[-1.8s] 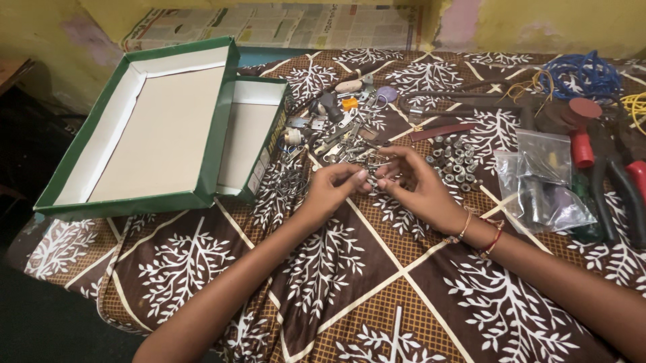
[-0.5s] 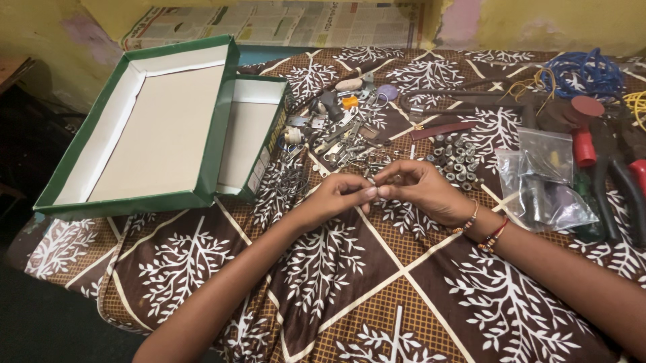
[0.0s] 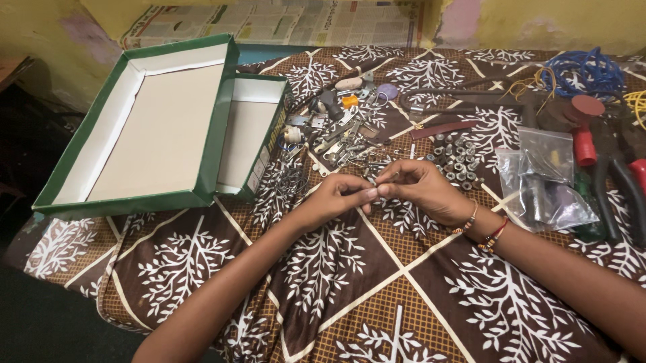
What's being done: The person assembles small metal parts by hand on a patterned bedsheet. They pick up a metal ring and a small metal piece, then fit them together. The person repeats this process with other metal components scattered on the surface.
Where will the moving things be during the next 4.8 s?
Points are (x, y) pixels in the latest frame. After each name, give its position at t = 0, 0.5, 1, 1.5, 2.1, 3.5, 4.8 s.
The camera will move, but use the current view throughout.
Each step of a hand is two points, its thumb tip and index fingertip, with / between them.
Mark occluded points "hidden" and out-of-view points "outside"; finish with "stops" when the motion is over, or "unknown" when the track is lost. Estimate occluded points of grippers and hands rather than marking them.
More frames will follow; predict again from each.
thin metal ring: (376, 185) (374, 183) (378, 190) (379, 192) (378, 193) (380, 179) (343, 159)
left hand: (373, 195)/(378, 199) (372, 193)/(378, 196) (374, 199)/(378, 207) (376, 201)/(380, 208) (375, 202)/(380, 208) (378, 191)/(377, 188) (337, 154)/(345, 154)
right hand: (385, 188)/(380, 183) (383, 191)/(373, 176) (387, 192)/(380, 184) (387, 190)/(378, 185) (387, 192)/(379, 188) (390, 177)/(386, 176) (373, 221)/(343, 205)

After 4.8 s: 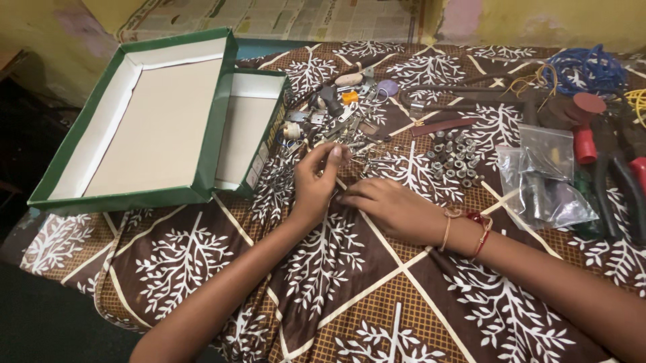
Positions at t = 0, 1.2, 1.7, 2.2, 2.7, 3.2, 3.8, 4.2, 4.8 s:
thin metal ring: (344, 154) (346, 155) (349, 158) (350, 158) (362, 167) (363, 169) (370, 174) stops
left hand: (338, 149)/(346, 149) (338, 148)/(345, 147) (343, 153)/(349, 151) (345, 152)/(350, 151) (358, 164)/(362, 165) (355, 165)/(363, 163) (365, 172)/(372, 173) (371, 178)/(376, 179) (370, 178)/(376, 179)
right hand: (373, 217)/(343, 200) (370, 216)/(348, 202) (365, 211)/(353, 198) (367, 214)/(350, 208) (365, 225)/(362, 209) (380, 174)/(378, 173) (395, 154)/(389, 143) (393, 160)/(383, 150) (388, 163)/(381, 152)

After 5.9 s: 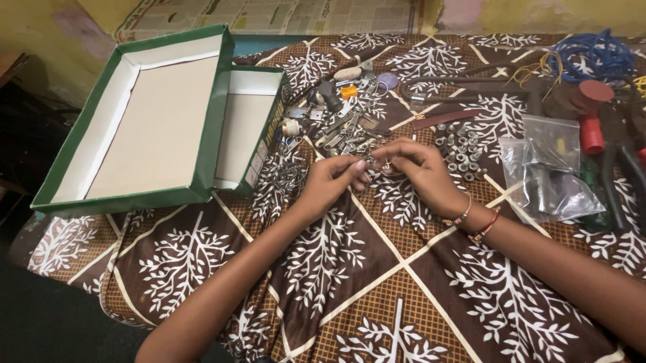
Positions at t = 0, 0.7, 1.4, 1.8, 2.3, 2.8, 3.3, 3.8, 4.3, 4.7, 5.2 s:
small metal piece: (371, 158) (378, 152) (383, 143) (374, 159) (370, 164) hidden hidden hidden hidden hidden hidden
left hand: (360, 166)/(368, 166) (362, 167)/(368, 167) (366, 167)/(372, 161) (374, 178)/(375, 159) (371, 178)/(377, 182) (368, 181)/(376, 170) (370, 185)/(367, 183) (371, 185)/(370, 181) (372, 187)/(375, 176) (370, 175)/(374, 176) (304, 138)/(317, 141)
right hand: (394, 159)/(377, 156) (388, 158)/(379, 148) (390, 149)/(384, 141) (380, 164)/(372, 157) (376, 167)/(367, 164) (371, 176)/(362, 170) (374, 179)/(370, 170) (377, 181)/(374, 173) (379, 179)/(378, 179) (381, 171)/(367, 159) (393, 153)/(389, 125)

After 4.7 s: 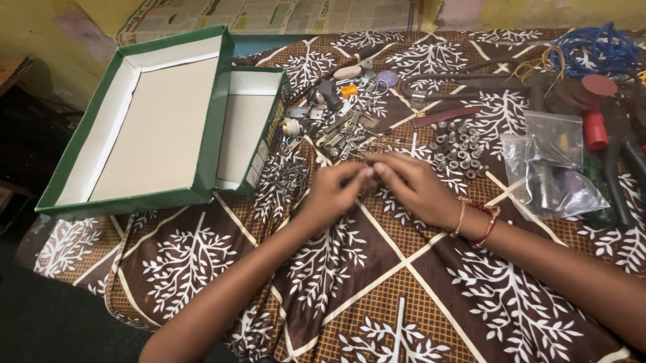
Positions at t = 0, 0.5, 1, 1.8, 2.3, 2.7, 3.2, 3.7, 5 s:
thin metal ring: hidden hidden hidden (361, 158) (362, 161) (361, 160) (361, 159) (361, 159) (368, 169)
left hand: (369, 174)/(374, 174) (302, 138)/(316, 141) (327, 142)/(337, 151) (349, 158)/(361, 157) (352, 161)/(363, 161) (353, 160)/(361, 158) (354, 162)/(362, 160) (354, 161)/(362, 160) (366, 174)/(369, 171)
right hand: (380, 170)/(366, 157) (391, 151)/(388, 124) (390, 166)/(377, 139) (385, 168)/(391, 164) (385, 168)/(382, 160) (389, 173)/(376, 166) (381, 169)/(371, 152) (386, 173)/(370, 157) (383, 168)/(380, 159)

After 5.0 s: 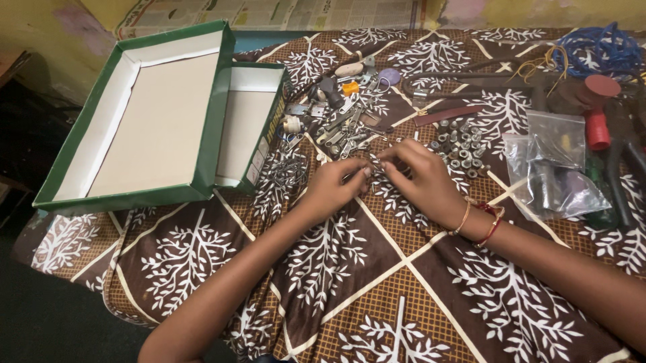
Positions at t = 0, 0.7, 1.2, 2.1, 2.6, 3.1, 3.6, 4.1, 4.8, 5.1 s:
left hand: (369, 173)/(372, 170) (372, 184)/(377, 174) (372, 172)/(376, 163) (365, 172)/(366, 165) (369, 177)/(369, 172) (370, 181)/(371, 176) (373, 182)/(371, 179) (375, 177)/(373, 172) (359, 162)/(361, 157) (350, 152)/(350, 147)
right hand: (386, 166)/(384, 157) (387, 164)/(381, 152) (386, 166)/(382, 159) (376, 172)/(378, 168) (377, 172)/(393, 182) (378, 173)/(383, 175) (381, 174)/(382, 173) (386, 167)/(381, 161) (429, 135)/(427, 121) (409, 154)/(397, 129)

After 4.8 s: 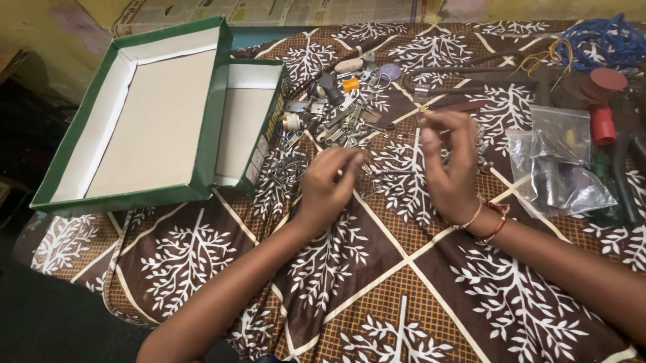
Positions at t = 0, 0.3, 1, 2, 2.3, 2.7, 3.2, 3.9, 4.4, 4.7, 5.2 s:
left hand: (359, 161)/(361, 155) (350, 150)/(350, 146) (358, 155)/(359, 152) (374, 172)/(373, 165) stops
right hand: (429, 133)/(427, 119) (410, 152)/(397, 127) (393, 163)/(395, 110) (392, 164)/(378, 145) (388, 168)/(378, 151) (388, 169)/(380, 146) (392, 160)/(382, 134) (391, 168)/(378, 157) (391, 161)/(377, 148) (390, 164)/(382, 153) (389, 167)/(376, 145)

